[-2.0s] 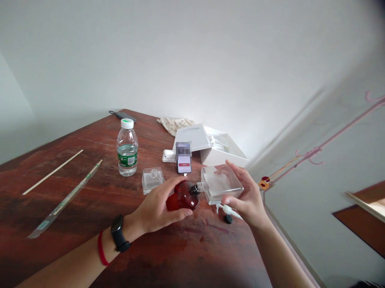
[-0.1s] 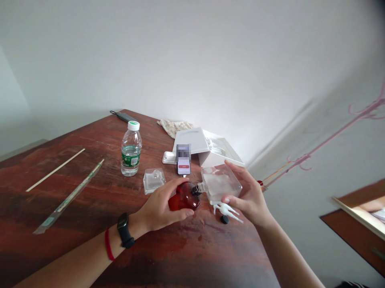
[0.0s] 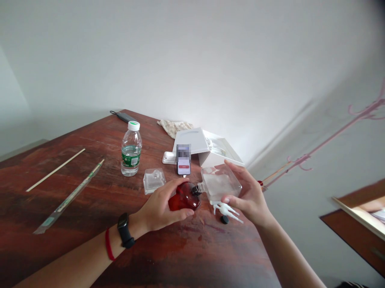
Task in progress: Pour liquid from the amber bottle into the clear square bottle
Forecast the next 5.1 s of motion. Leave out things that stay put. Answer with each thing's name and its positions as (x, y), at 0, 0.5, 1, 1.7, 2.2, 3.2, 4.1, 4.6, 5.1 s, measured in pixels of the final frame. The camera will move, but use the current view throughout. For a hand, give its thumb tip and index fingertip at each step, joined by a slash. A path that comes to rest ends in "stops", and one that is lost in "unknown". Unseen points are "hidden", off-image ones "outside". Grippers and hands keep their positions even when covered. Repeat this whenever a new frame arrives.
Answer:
clear square glass bottle: (220, 183) (219, 183) (218, 182) (216, 179) stops
right hand: (220, 199)/(225, 162) (220, 199)/(223, 161) (220, 200)/(224, 160) (216, 195)/(220, 159) (215, 192)/(218, 156) (215, 195)/(216, 156) stops

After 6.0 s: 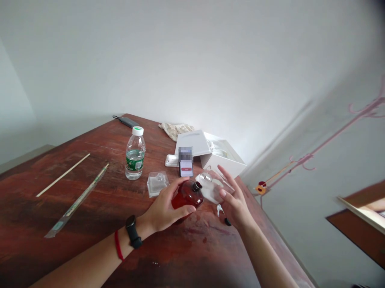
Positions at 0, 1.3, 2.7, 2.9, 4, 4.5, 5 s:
clear square glass bottle: (212, 186) (202, 184) stops
left hand: (195, 209)/(190, 180) (192, 202)/(186, 179) (194, 210)/(187, 182) (194, 211)/(188, 183) (191, 209)/(190, 182) (179, 187)/(179, 175) (160, 172)/(160, 162)
right hand: (219, 188)/(217, 167) (197, 193)/(203, 177) (224, 182)/(210, 193) (219, 182)/(206, 199) (206, 186)/(209, 207) stops

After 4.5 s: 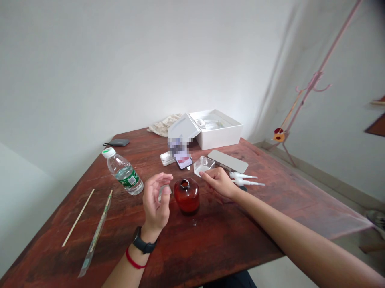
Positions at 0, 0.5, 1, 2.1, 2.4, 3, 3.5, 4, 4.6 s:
clear square glass bottle: (161, 192) (161, 192) (161, 192) (153, 185) (149, 183) (156, 185) stops
left hand: (166, 187)/(163, 175) (152, 179)/(147, 170) (161, 174)/(153, 170) (174, 183)/(154, 165) (172, 179)/(151, 166) (174, 184)/(161, 170) (176, 186)/(164, 171) stops
right hand: (198, 172)/(214, 187) (199, 171)/(213, 187) (199, 172)/(214, 188) (197, 175)/(212, 189) (196, 177)/(210, 189) (196, 177)/(210, 189) (195, 177)/(211, 189) (193, 184)/(194, 188) (194, 185)/(194, 187)

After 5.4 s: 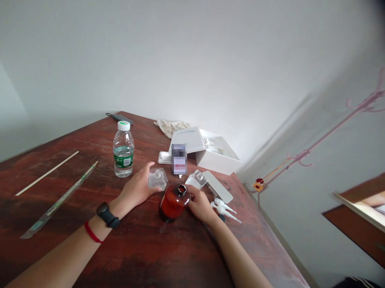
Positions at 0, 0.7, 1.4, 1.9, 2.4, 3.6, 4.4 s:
clear square glass bottle: (158, 180) (168, 177) (172, 178) (173, 178) (175, 177) (184, 178) (187, 178)
left hand: (160, 189)/(155, 164) (173, 185)/(167, 168) (174, 186)/(171, 169) (177, 187)/(172, 168) (178, 186)/(174, 170) (175, 182)/(178, 176) (171, 177)/(184, 175)
right hand: (181, 197)/(176, 193) (182, 190)/(183, 176) (175, 195)/(179, 172) (173, 194)/(182, 171) (173, 195)/(180, 170) (181, 191)/(189, 174) (186, 189)/(195, 171)

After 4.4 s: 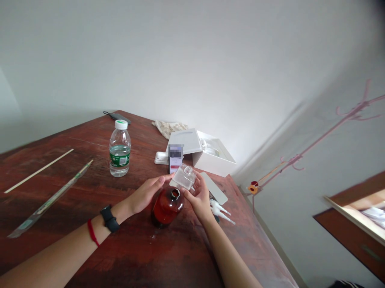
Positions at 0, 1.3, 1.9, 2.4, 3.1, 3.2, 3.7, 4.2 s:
clear square glass bottle: (183, 178) (198, 175) (201, 173) (202, 173) (202, 174) (202, 174) (203, 176) (204, 182)
left hand: (167, 177)/(180, 175) (157, 186)/(173, 174) (159, 187)/(173, 178) (161, 197)/(177, 181) (164, 208)/(179, 192) (164, 211)/(180, 194) (168, 232)/(183, 198) (174, 233)/(179, 203)
right hand: (182, 189)/(192, 172) (195, 183)/(205, 171) (198, 181)/(209, 170) (200, 179)/(210, 170) (201, 182)/(212, 173) (201, 181)/(212, 173) (208, 183)/(206, 170) (216, 183)/(208, 171)

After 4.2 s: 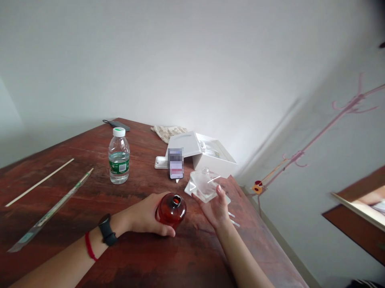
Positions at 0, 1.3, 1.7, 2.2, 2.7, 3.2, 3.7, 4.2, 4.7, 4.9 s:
amber bottle: (170, 213) (170, 202) stops
clear square glass bottle: (205, 185) (200, 188) (199, 188) (197, 187) (197, 188) (199, 190) (201, 189) stops
left hand: (176, 239)/(180, 207) (176, 217)/(173, 189) (176, 212)/(172, 186) (177, 207)/(175, 180) (177, 209)/(176, 181) (178, 213)/(177, 182) stops
right hand: (216, 185)/(208, 173) (212, 187)/(204, 177) (212, 185)/(201, 177) (207, 185)/(200, 176) (207, 190)/(201, 174) (207, 195)/(206, 170) (206, 196)/(209, 175) stops

